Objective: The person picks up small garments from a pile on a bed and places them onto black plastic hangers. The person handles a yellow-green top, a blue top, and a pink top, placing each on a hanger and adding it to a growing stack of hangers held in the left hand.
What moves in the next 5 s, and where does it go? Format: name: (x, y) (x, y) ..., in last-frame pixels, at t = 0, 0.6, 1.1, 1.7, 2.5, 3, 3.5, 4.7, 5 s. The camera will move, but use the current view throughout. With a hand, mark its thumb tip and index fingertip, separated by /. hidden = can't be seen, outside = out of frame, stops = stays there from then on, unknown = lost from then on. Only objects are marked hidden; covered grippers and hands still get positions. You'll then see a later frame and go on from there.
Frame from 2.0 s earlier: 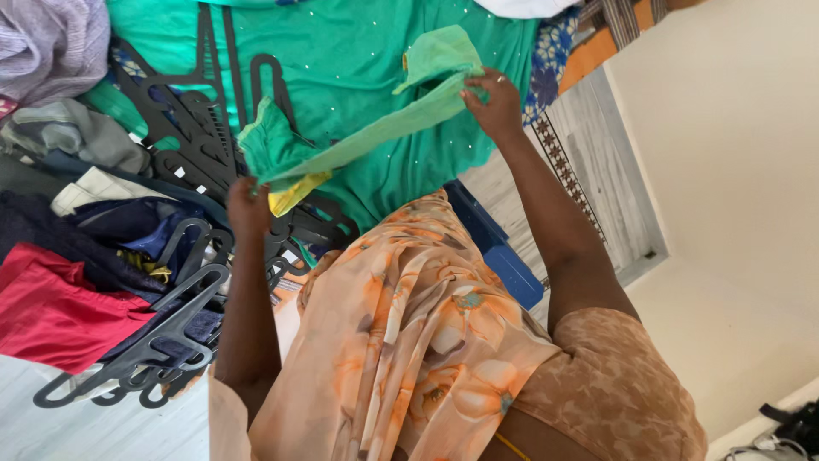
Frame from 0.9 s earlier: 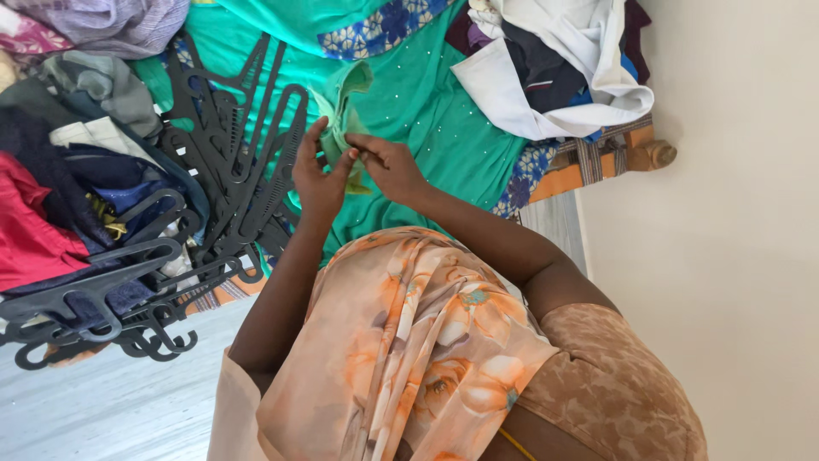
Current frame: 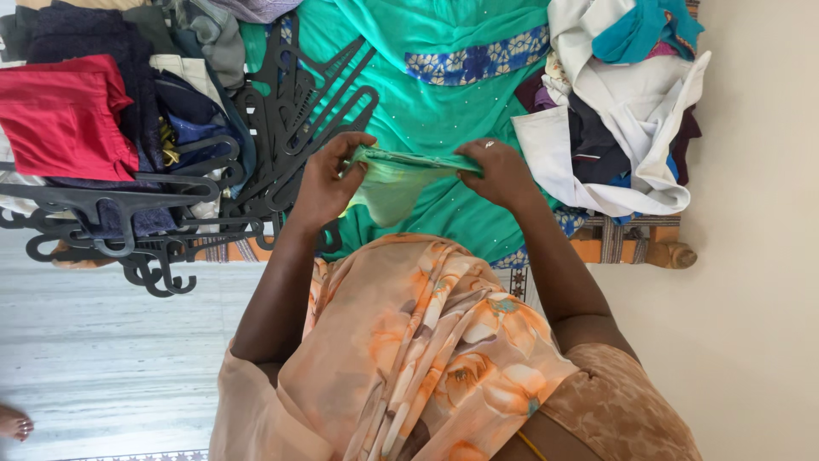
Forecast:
green and yellow blouse: (403, 177) (391, 190) (372, 146) (403, 130) (424, 141) (424, 141) (414, 128) (404, 131) (409, 125)
left hand: (364, 168)/(371, 143) (394, 167)/(408, 144) (396, 167)/(408, 146) (377, 65)/(384, 38) (371, 224)/(385, 208) (369, 155)/(367, 147) (396, 103)/(391, 93) (380, 157)/(374, 158) (384, 178)/(372, 174)
right hand: (460, 178)/(458, 154) (414, 194)/(422, 168) (434, 198)/(439, 145) (460, 114)/(457, 98) (449, 237)/(443, 221) (454, 146)/(459, 154) (446, 117)/(451, 101) (443, 169)/(450, 174) (441, 162)/(456, 161)

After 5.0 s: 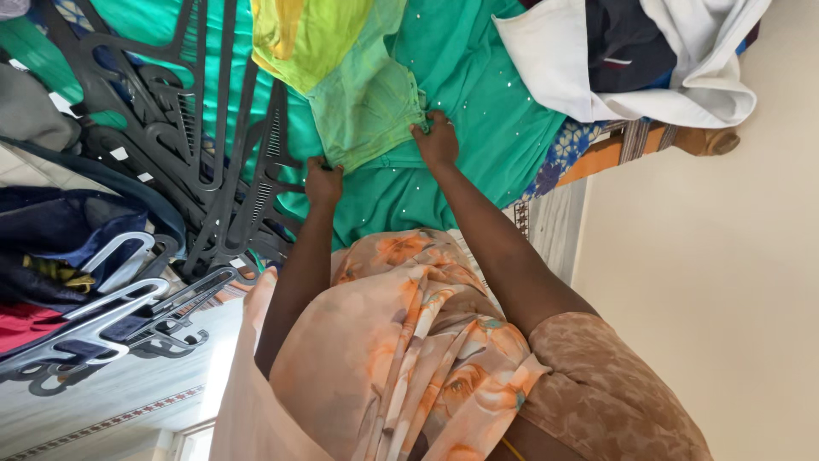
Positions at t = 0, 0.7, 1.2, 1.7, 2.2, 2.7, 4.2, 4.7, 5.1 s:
green and yellow blouse: (348, 70) (347, 75) (355, 66) (410, 216) (416, 126) (446, 126) stops
left hand: (342, 164)/(325, 161) (344, 175)/(325, 159) (358, 151)/(318, 125) (389, 238)/(388, 212) (333, 171)/(331, 135) (376, 236)/(360, 203) (196, 193)/(217, 207) (235, 169)/(220, 170) (243, 154)/(243, 155)
right hand: (409, 124)/(427, 114) (428, 163)/(441, 153) (401, 186)/(413, 139) (453, 214)/(451, 199) (529, 155)/(519, 143) (479, 228)/(470, 203) (434, 174)/(436, 157) (454, 178)/(461, 171) (450, 204)/(453, 195)

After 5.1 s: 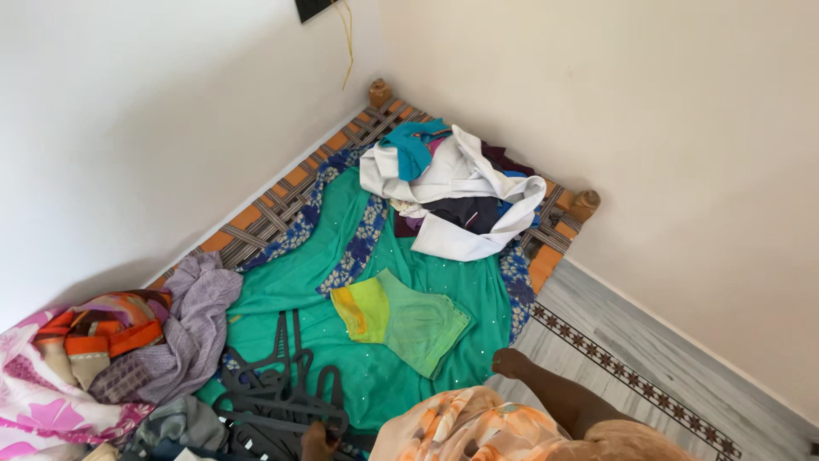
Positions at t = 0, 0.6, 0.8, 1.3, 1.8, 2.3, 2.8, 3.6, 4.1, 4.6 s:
green and yellow blouse: (401, 319) (401, 319) (401, 319) (401, 319) (401, 319) (401, 319) (401, 319) (424, 311) (427, 313) (418, 312)
black plastic hanger: (282, 403) (297, 324) (312, 299) (359, 333) (372, 344) (381, 340) (354, 323) (342, 361) stops
left hand: (328, 407)/(330, 410) (334, 331)/(334, 327) (359, 322)/(359, 315) (322, 344)/(291, 365) (344, 355)/(323, 343) (348, 374)/(336, 370) (351, 372)/(357, 373) (362, 420)/(361, 417) (362, 427)/(360, 423) (354, 429)/(350, 428)
right hand: (481, 369)/(484, 363) (385, 342)/(386, 337) (377, 324)/(376, 316) (421, 312)/(414, 307) (425, 309)/(419, 306) (430, 297)/(424, 288) (429, 284)/(431, 273) (455, 333)/(463, 333) (455, 320)/(466, 324) (448, 326)/(457, 330)

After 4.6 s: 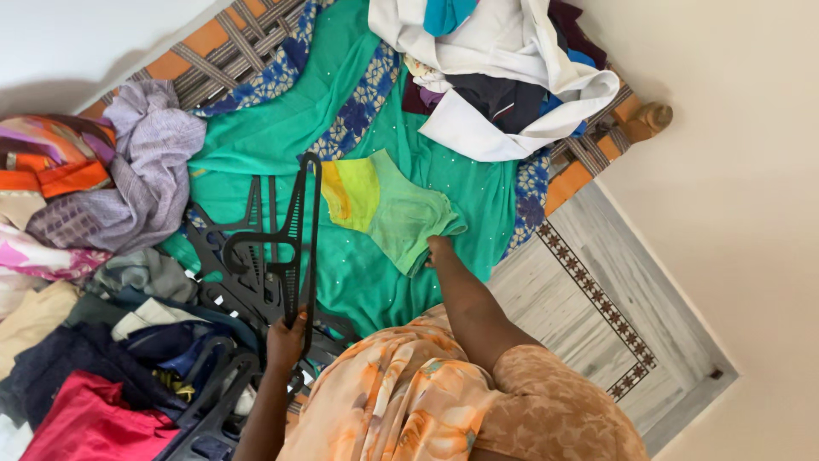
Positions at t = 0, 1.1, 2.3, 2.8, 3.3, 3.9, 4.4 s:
green and yellow blouse: (390, 207) (376, 206) (386, 204) (391, 192) (334, 197) (336, 230) (337, 255)
black plastic hanger: (294, 250) (371, 169) (373, 176) (379, 173) (356, 157) (359, 180) (348, 199)
left hand: (307, 315)/(304, 311) (360, 240)/(360, 233) (365, 240)/(365, 236) (371, 243)/(368, 233) (362, 229)/(359, 211) (347, 211)/(307, 194) (335, 203)/(316, 200)
right hand: (421, 226)/(430, 230) (388, 179)/(396, 159) (390, 230)/(372, 205) (385, 241)/(372, 225) (347, 226)/(362, 183) (391, 218)/(384, 207) (379, 225)/(381, 224)

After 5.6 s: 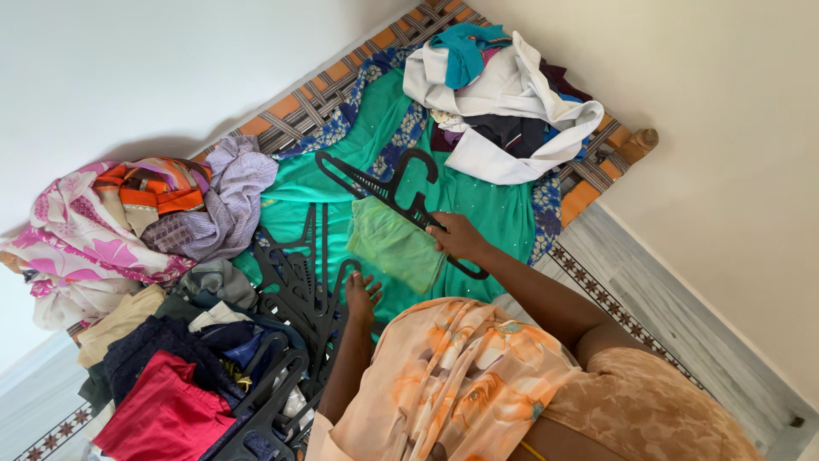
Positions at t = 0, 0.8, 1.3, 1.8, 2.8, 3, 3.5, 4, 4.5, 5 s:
green and yellow blouse: (395, 245) (408, 260) (400, 250) (396, 240) (409, 265) (410, 252) (394, 221) (378, 185) (391, 187) (400, 210)
black plastic hanger: (397, 205) (400, 228) (387, 213) (381, 212) (404, 228) (410, 227) (401, 201) (403, 171) (375, 187) (379, 213)
left hand: (355, 268)/(352, 267) (372, 263)/(370, 256) (359, 247)/(367, 240) (353, 247)/(357, 236) (379, 251)/(378, 241) (375, 252)/(377, 244) (383, 246)/(347, 226) (424, 254)/(383, 211) (402, 224)/(376, 199) (376, 230)/(376, 212)
right hand: (428, 228)/(429, 230) (450, 222)/(446, 212) (452, 194)/(456, 185) (432, 200)/(440, 211) (452, 234)/(449, 226) (456, 233)/(454, 225) (438, 222)/(433, 220) (429, 213)/(421, 209) (390, 262)/(386, 227) (405, 274)/(400, 245)

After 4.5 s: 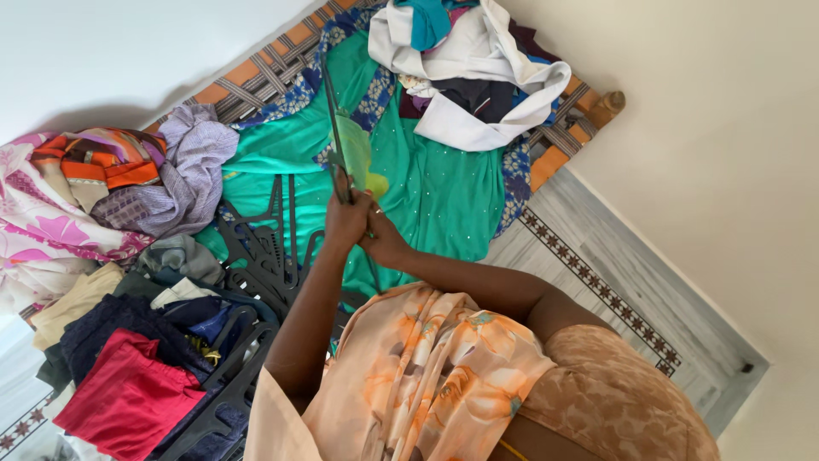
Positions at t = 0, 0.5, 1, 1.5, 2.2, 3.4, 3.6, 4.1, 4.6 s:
green and yellow blouse: (356, 154) (366, 179) (334, 210) (308, 221) (287, 243) (60, 392) (61, 418) (127, 410) (126, 411)
black plastic hanger: (339, 154) (345, 181) (317, 206) (284, 225) (265, 253) (93, 384) (125, 415) (209, 418) (193, 430)
left hand: (369, 194)/(341, 166) (341, 200)/(341, 180) (325, 225)/(316, 205) (293, 256)/(277, 239) (276, 277)/(259, 263) (67, 426)/(55, 418) (111, 437)/(99, 447) (263, 423)/(259, 414) (184, 421)/(134, 432)
right hand: (357, 234)/(352, 197) (375, 246)/(368, 216) (392, 224)/(390, 231) (345, 235)/(333, 227) (376, 253)/(371, 246) (194, 370)/(185, 362) (188, 363)/(179, 352) (238, 354)/(222, 345) (286, 320)/(282, 306)

